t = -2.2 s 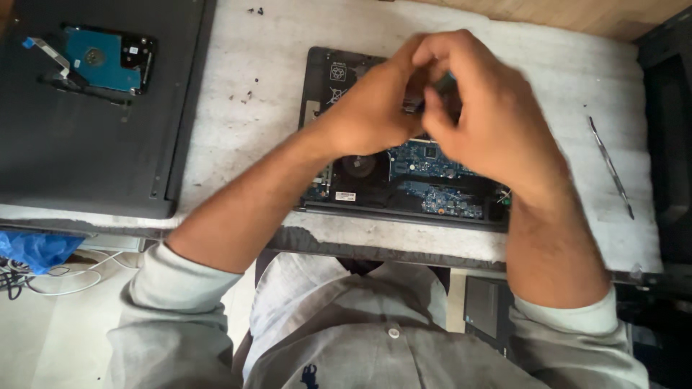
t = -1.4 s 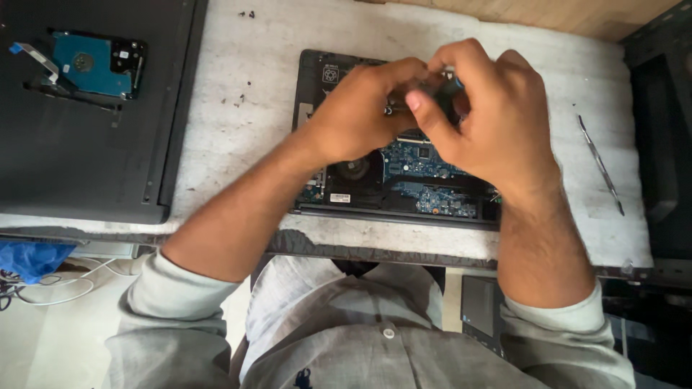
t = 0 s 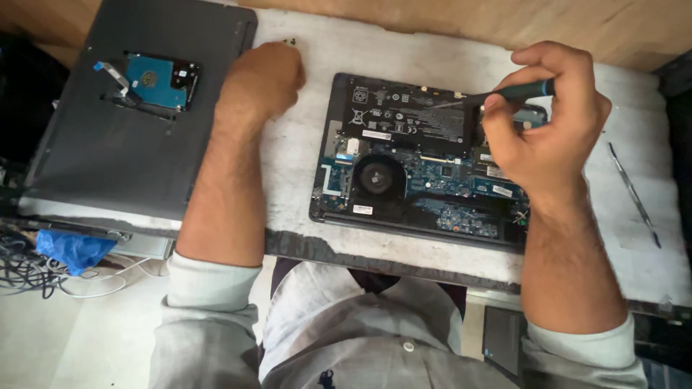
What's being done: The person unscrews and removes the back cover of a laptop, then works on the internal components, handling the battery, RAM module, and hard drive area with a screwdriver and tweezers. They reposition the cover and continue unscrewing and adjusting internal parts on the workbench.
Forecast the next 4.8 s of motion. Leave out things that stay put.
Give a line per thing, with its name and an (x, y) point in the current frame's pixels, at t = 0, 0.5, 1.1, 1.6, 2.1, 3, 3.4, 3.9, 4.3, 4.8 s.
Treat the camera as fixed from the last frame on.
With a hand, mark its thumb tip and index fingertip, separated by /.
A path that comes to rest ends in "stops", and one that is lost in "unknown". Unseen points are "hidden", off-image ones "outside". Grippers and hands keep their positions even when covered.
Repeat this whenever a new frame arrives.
green and black screwdriver: (492, 97) (510, 70) (501, 71) (468, 91) (468, 102) (472, 123) (466, 134) (528, 68) (482, 25) (380, 33)
left hand: (284, 91)/(294, 84) (299, 55)/(298, 55) (332, 135)/(324, 131) (335, 134)/(326, 127) (335, 139)/(327, 131) (344, 131)/(333, 123) (343, 133)/(333, 124) (342, 137)/(329, 130) (341, 143)/(334, 131) (341, 141)/(336, 132)
right hand: (498, 92)/(524, 66) (522, 81)/(551, 66) (498, 131)/(483, 94) (466, 166)/(458, 115) (468, 163)/(460, 122) (474, 158)/(472, 143) (477, 155)/(473, 154) (517, 106)/(517, 101) (481, 36)/(493, 11) (383, 32)/outside

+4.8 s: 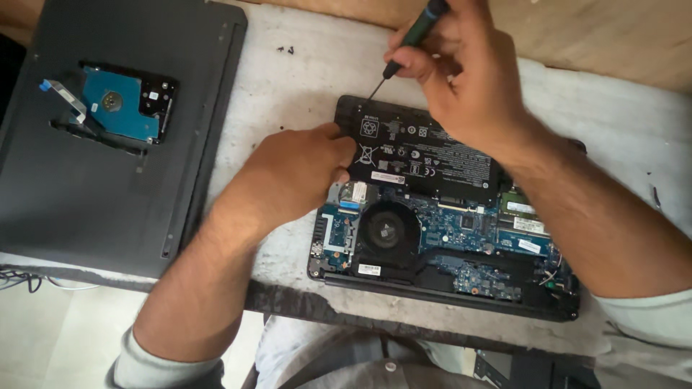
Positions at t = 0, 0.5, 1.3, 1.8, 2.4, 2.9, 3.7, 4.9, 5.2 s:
green and black screwdriver: (400, 54) (395, 57) (375, 55) (390, 55) (378, 32) (379, 34) (388, 32) (525, 120) (506, 127)
left hand: (346, 173)/(340, 162) (346, 173)/(340, 162) (348, 173)/(340, 161) (346, 134)/(330, 121) (402, 83)/(409, 9) (371, 67)/(342, 57) (345, 81)/(342, 77) (343, 155)/(333, 138) (340, 172)/(330, 152)
right hand: (403, 51)/outside (396, 65)/outside (373, 66)/(377, 5) (388, 40)/(403, 26) (369, 46)/(371, 10) (368, 25)/(380, 2) (408, 20)/(417, 12) (503, 205)/(499, 147) (486, 208)/(490, 156)

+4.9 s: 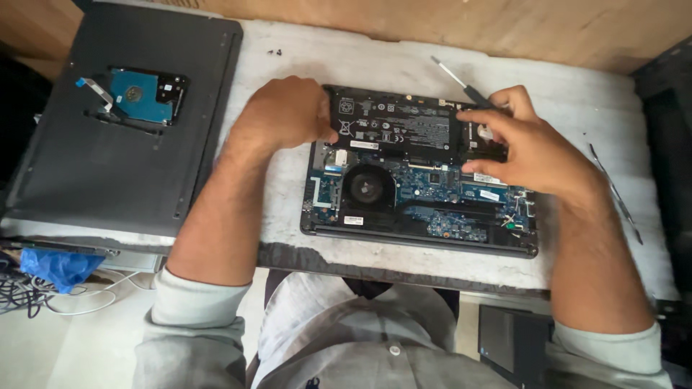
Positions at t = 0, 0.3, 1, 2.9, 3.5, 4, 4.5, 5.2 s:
green and black screwdriver: (477, 97) (462, 105) (465, 110) (550, 58) (618, 43) (640, 43) (608, 75) (558, 119)
black laptop battery: (394, 124) (393, 124) (394, 116) (429, 66) (391, 33) (393, 30) (396, 32) (392, 40)
left hand: (328, 142)/(319, 128) (327, 157)/(317, 140) (337, 139)/(319, 129) (364, 56)/(358, 42) outside outside outside (332, 90)/(320, 73)
right hand: (470, 173)/(459, 122) (456, 177)/(453, 131) (464, 159)/(461, 133) (516, 78)/(518, 70) (575, 62)/(580, 51) (595, 58)/(599, 49) (587, 93)/(580, 87) (556, 143)/(557, 121)

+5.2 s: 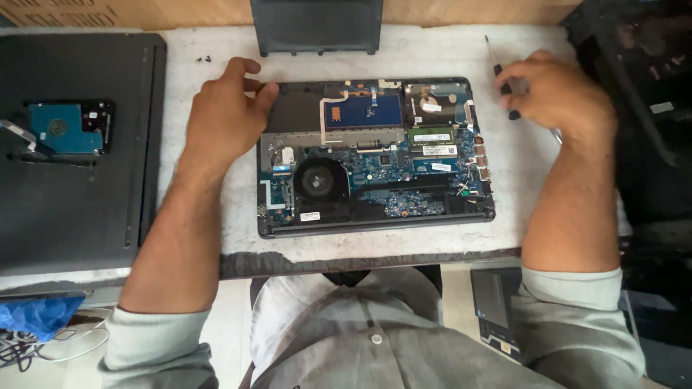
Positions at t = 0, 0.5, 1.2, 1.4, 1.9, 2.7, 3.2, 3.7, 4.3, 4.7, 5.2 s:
right hand: (504, 103)/(502, 81) (488, 131)/(478, 126) (483, 135)/(471, 133) (481, 135)/(470, 131) (481, 135)/(470, 131) (480, 135)/(468, 132) (483, 134)/(472, 129) (486, 128)/(475, 128) (475, 139)/(475, 128) (476, 136)/(477, 127) (478, 133)/(463, 128)

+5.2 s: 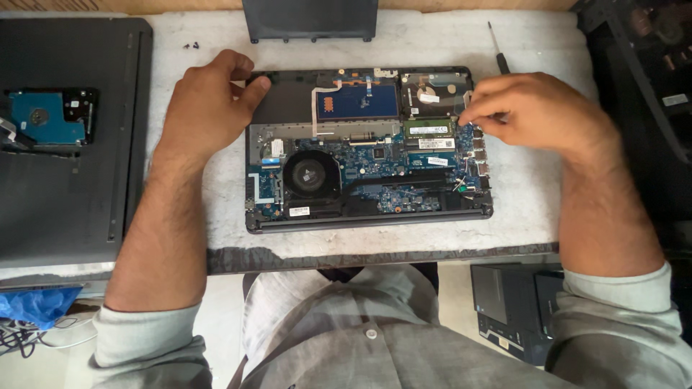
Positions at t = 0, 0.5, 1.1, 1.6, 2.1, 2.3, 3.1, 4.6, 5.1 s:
left hand: (265, 85)/(248, 71) (264, 84)/(247, 71) (266, 83)/(250, 71) (265, 86)/(249, 73) (281, 74)/(266, 55) (334, 102)/(329, 94) (407, 112)/(402, 107) (408, 117)/(392, 71) (406, 120)/(389, 68)
right hand: (479, 126)/(463, 120) (483, 120)/(464, 118) (482, 118)/(463, 117) (477, 116)/(466, 113) (487, 93)/(475, 79) (486, 90)/(475, 75) (491, 89)/(466, 72) (486, 97)/(474, 87) (478, 109)/(466, 78)

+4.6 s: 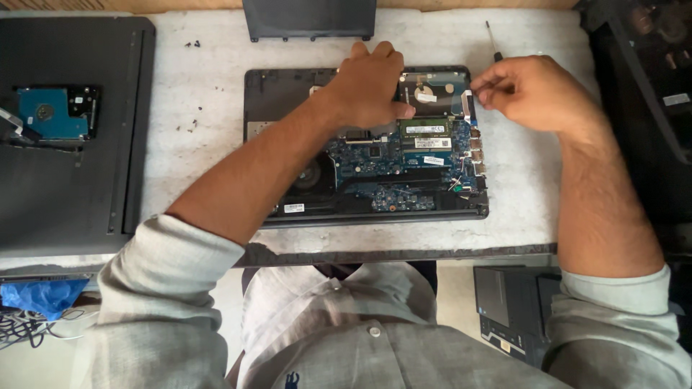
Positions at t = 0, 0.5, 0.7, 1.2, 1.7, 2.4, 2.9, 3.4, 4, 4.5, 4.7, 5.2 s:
left hand: (408, 116)/(392, 70) (406, 119)/(390, 67) (406, 120)/(393, 72) (405, 119)/(394, 74) (415, 127)/(399, 76) (416, 125)/(402, 76) (419, 127)/(419, 73) (396, 119)/(422, 80) (393, 101)/(422, 86) (399, 102)/(426, 80) (399, 96)/(428, 77) (420, 115)/(433, 71)
right hand: (487, 97)/(475, 86) (478, 109)/(467, 77) (470, 137)/(468, 76) (468, 137)/(461, 73) (466, 136)/(456, 72) (466, 137)/(458, 72) (468, 129)/(461, 75) (467, 126)/(461, 76) stops

